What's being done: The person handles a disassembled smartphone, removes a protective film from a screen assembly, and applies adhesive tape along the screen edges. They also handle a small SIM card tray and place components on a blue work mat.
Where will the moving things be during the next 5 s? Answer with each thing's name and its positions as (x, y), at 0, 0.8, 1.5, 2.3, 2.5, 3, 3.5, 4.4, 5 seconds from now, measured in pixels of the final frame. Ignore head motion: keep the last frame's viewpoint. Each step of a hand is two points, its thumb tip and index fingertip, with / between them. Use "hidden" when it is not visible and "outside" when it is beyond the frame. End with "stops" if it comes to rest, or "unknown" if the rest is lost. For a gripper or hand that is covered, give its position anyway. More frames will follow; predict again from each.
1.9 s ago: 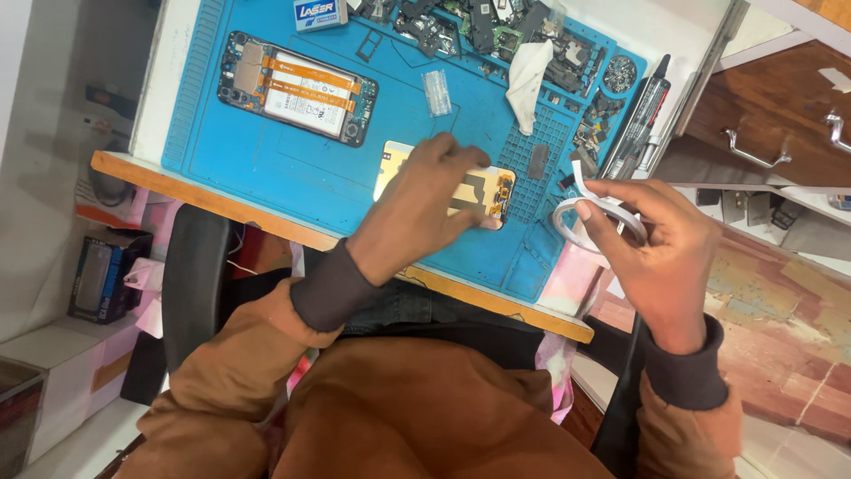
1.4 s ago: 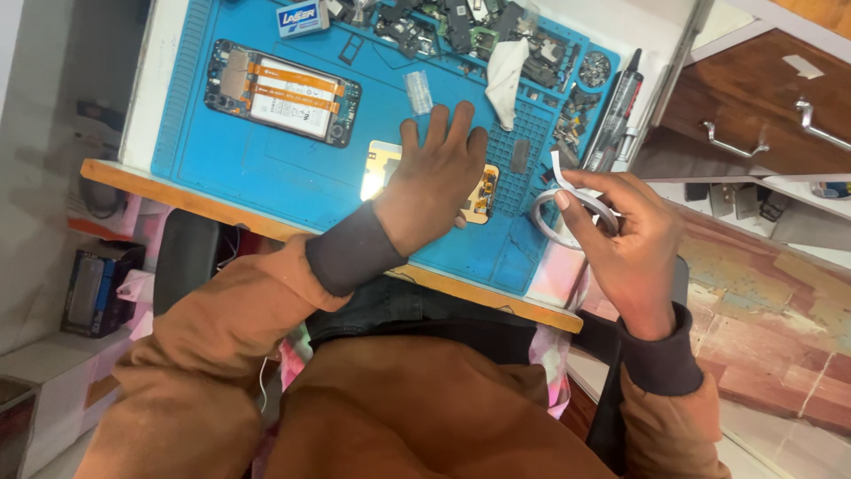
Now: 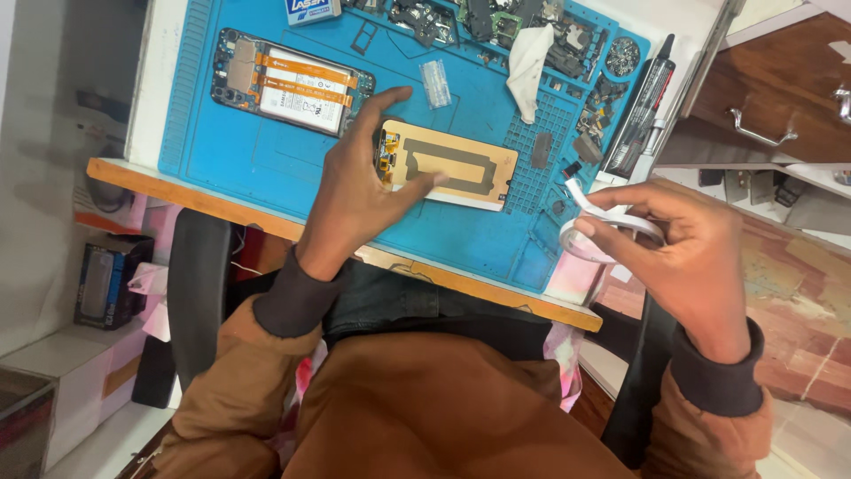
roll of white adhesive tape: (609, 238) (590, 204) (504, 193) (483, 185) (481, 183) (482, 187) stops
left hand: (435, 182)/(406, 102) (424, 216)/(430, 138) (424, 212)/(424, 124) (422, 213)/(428, 164) stops
right hand: (589, 226)/(594, 199) (570, 188)/(573, 164) (468, 176)/(468, 156) (450, 154)/(449, 139) stops

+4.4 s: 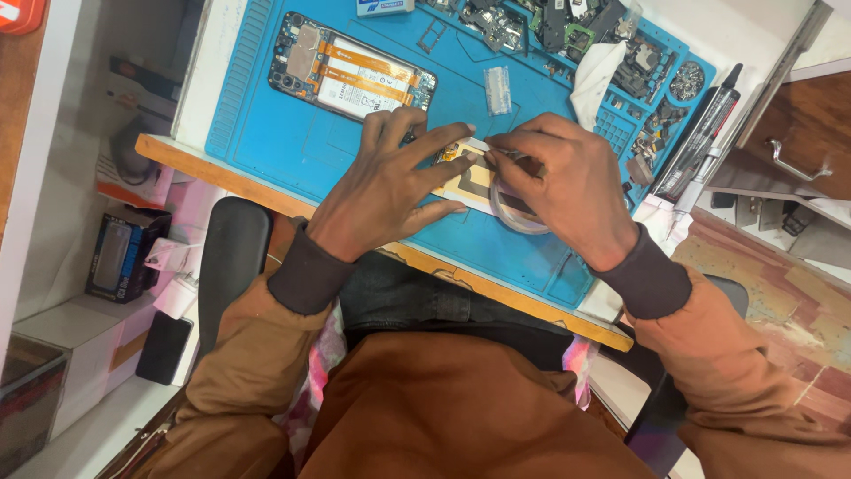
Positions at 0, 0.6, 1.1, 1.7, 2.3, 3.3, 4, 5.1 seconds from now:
roll of white adhesive tape: (527, 196) (527, 197) (529, 209) (553, 222) (555, 221) (555, 219) (557, 222) (566, 222)
left hand: (459, 216)/(467, 169) (459, 216)/(469, 166) (464, 212)/(467, 162) (463, 205)/(467, 162) (465, 203)/(469, 162) (465, 201)/(466, 164) (482, 187)/(489, 143) (482, 190)/(483, 152)
right hand: (498, 161)/(495, 144) (499, 161)/(497, 145) (497, 172)/(494, 138) (524, 196)/(510, 178) (524, 193)/(512, 175) (517, 189)/(513, 163) (515, 191)/(512, 164) (523, 196)/(520, 166)

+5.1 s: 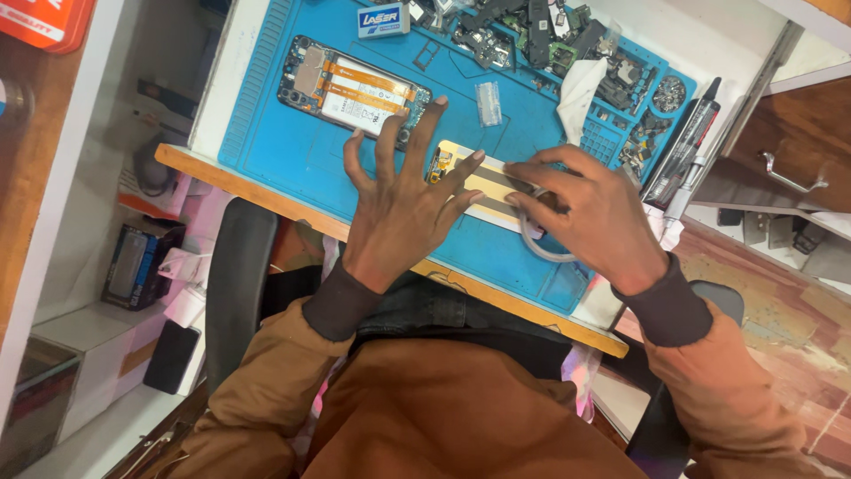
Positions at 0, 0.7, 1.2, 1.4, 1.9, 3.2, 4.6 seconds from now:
roll of white adhesive tape: (556, 226) (573, 237) (573, 238) (572, 238) (581, 238) (585, 245) (587, 243)
left hand: (477, 197)/(478, 161) (470, 192)/(476, 162) (479, 200)/(480, 157) (504, 218)/(516, 168) (484, 195)/(497, 164) (518, 242)/(526, 178) (519, 235)/(546, 178)
right hand: (515, 201)/(512, 174) (531, 211)/(521, 183) (528, 208)/(523, 184) (529, 207)/(522, 182) (540, 211)/(539, 183) (555, 217)/(555, 188) (558, 216)/(558, 187)

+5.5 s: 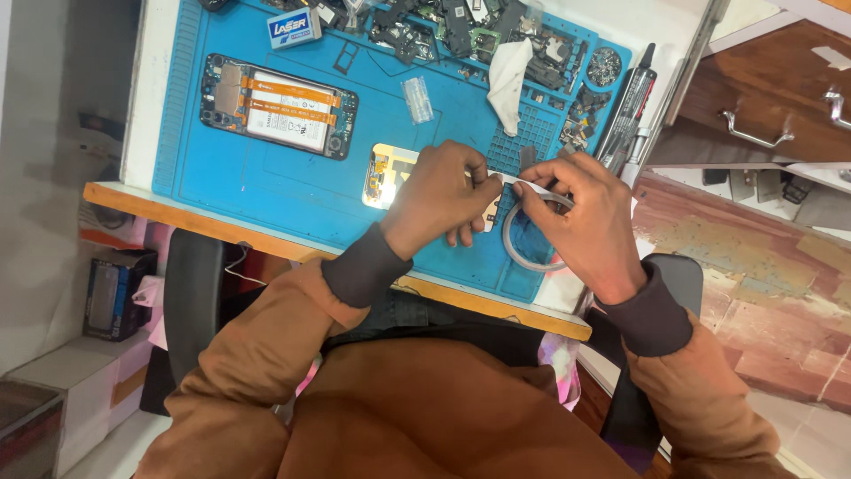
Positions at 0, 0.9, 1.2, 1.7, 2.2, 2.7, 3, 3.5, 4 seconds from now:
roll of white adhesive tape: (539, 233) (535, 235) (536, 237) (537, 239) (542, 240) (548, 238) (543, 247) (494, 248) (479, 231)
left hand: (501, 183)/(479, 206) (499, 178)/(478, 197) (499, 176)/(478, 197) (500, 178)/(479, 199) (500, 177)/(477, 198) (505, 176)/(474, 200) (483, 211)/(485, 212) (440, 226)/(434, 223) (404, 203)/(402, 202)
right hand: (521, 192)/(528, 176) (516, 197)/(519, 180) (516, 201)/(519, 185) (520, 201)/(521, 185) (517, 214)/(515, 201) (522, 209)/(522, 194) (516, 234)/(513, 215) (469, 245)/(469, 189) (449, 216)/(449, 194)

